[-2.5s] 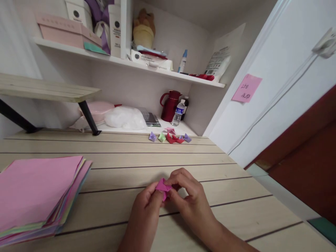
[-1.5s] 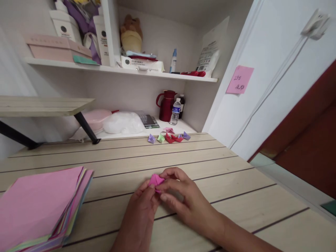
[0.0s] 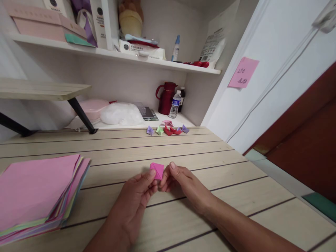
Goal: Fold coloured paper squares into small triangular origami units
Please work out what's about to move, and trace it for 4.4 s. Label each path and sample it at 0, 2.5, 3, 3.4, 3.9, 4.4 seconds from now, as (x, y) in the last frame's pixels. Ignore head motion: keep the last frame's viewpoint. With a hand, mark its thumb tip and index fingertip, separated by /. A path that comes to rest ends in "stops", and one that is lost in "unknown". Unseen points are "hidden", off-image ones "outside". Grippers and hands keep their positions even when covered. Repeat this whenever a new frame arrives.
magenta folded origami paper: (157, 171) (153, 168) (155, 169) (156, 169) (152, 165) (183, 201)
right hand: (171, 163)/(162, 188) (158, 177)/(168, 186) unknown

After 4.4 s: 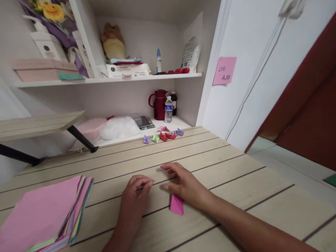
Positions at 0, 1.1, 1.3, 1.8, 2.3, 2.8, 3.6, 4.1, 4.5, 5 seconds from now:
magenta folded origami paper: (177, 204) (170, 188) (151, 179) (166, 178) (165, 179) (157, 178) (163, 185) stops
left hand: (151, 180)/(154, 183) (164, 189)/(163, 192) (147, 186)/(148, 188) (158, 185)/(150, 178) (162, 183)/(161, 183) (156, 182)/(156, 187) (156, 183)/(157, 180) (159, 185)/(161, 185) (159, 184)/(161, 186) (160, 184)/(163, 188)
right hand: (165, 185)/(161, 169) (176, 169)/(171, 173) (174, 192)/(163, 167) (163, 185)/(163, 183) (166, 184)/(166, 186) (161, 188)/(161, 176) (166, 186)/(167, 189) (164, 187)/(162, 181) (163, 186)/(160, 179) (167, 184)/(164, 185)

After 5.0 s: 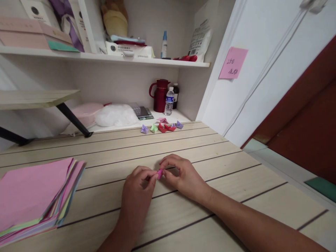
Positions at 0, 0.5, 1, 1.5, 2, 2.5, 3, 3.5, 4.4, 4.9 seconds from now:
magenta folded origami paper: (160, 174) (161, 175) (160, 176) (161, 180) (160, 179) (159, 180) (159, 179) (159, 173) (160, 166) (158, 168)
left hand: (156, 173)/(160, 177) (157, 175)/(159, 178) (156, 175)/(160, 174) (155, 176)/(159, 179) (154, 176)/(157, 178) (153, 174)/(156, 176) (153, 171)/(154, 171) (157, 171)/(154, 164) (156, 169)/(156, 187) (157, 170)/(158, 178)
right hand: (164, 173)/(160, 173) (164, 174)/(162, 174) (163, 177)/(162, 176) (162, 177)/(164, 181) (162, 176)/(162, 182) (162, 173)/(160, 180) (162, 172)/(160, 178) (164, 167)/(162, 173) (166, 161)/(164, 164) (166, 167)/(163, 167)

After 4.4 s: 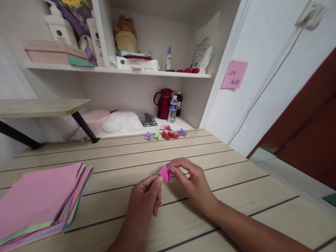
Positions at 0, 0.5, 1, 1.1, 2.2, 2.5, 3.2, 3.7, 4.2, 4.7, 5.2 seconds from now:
magenta folded origami paper: (165, 174) (164, 176) (164, 176) (165, 175) (164, 185) (165, 184) (166, 180) (163, 181) stops
left hand: (162, 177)/(162, 195) (163, 178)/(163, 186) (163, 176)/(163, 181) (160, 176)/(153, 171) (161, 177)/(164, 182) (160, 176)/(162, 178) (164, 182)/(165, 175) (160, 182)/(163, 183) (155, 182)/(161, 179) (160, 182)/(164, 177) (158, 183)/(162, 181)
right hand: (172, 169)/(169, 172) (171, 175)/(169, 174) (171, 173)/(169, 174) (172, 173)/(169, 175) (167, 182)/(166, 183) (167, 180)/(167, 182) (167, 179)/(164, 180) (166, 179)/(165, 183) (166, 178)/(166, 181) (167, 179)/(168, 182) (166, 180)/(166, 184)

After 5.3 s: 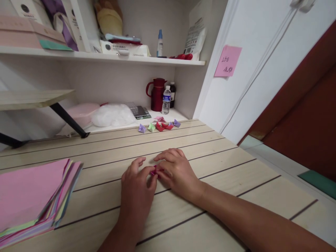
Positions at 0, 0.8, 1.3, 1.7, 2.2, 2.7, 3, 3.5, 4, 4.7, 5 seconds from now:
magenta folded origami paper: (154, 171) (156, 172) (158, 175) (155, 173) (156, 176) (152, 175) (153, 176) (153, 175) (154, 175) stops
right hand: (158, 170)/(158, 174) (159, 176)/(153, 170) (161, 172)/(158, 172) (163, 169)/(161, 172) (161, 171)/(158, 174) (160, 171)/(157, 173) (160, 171)/(157, 173) (159, 171)/(154, 169) (160, 173)/(153, 172) (158, 175)/(151, 166) (158, 176)/(151, 173)

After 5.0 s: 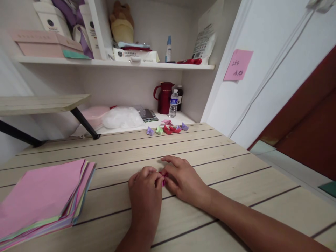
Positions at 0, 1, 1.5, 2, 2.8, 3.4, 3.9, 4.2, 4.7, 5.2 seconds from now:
magenta folded origami paper: (163, 181) (160, 178) (159, 177) (163, 169) (162, 170) (166, 162) (167, 162) (168, 164) (169, 173) (166, 180)
left hand: (159, 177)/(164, 180) (154, 169)/(160, 171) (155, 165)/(164, 169) (159, 168)/(151, 159) (159, 168)/(160, 161) (165, 176)/(170, 171) (165, 179)/(170, 172) (164, 179)/(167, 176) (158, 172)/(156, 167) (161, 183)/(165, 182)
right hand: (169, 179)/(162, 176) (163, 177)/(162, 179) (168, 173)/(162, 180) (166, 169)/(166, 174) (165, 170)/(167, 175) (170, 165)/(171, 167) (169, 165)/(172, 167) (169, 164)/(172, 166) (172, 169)/(173, 173) (167, 175)/(168, 179)

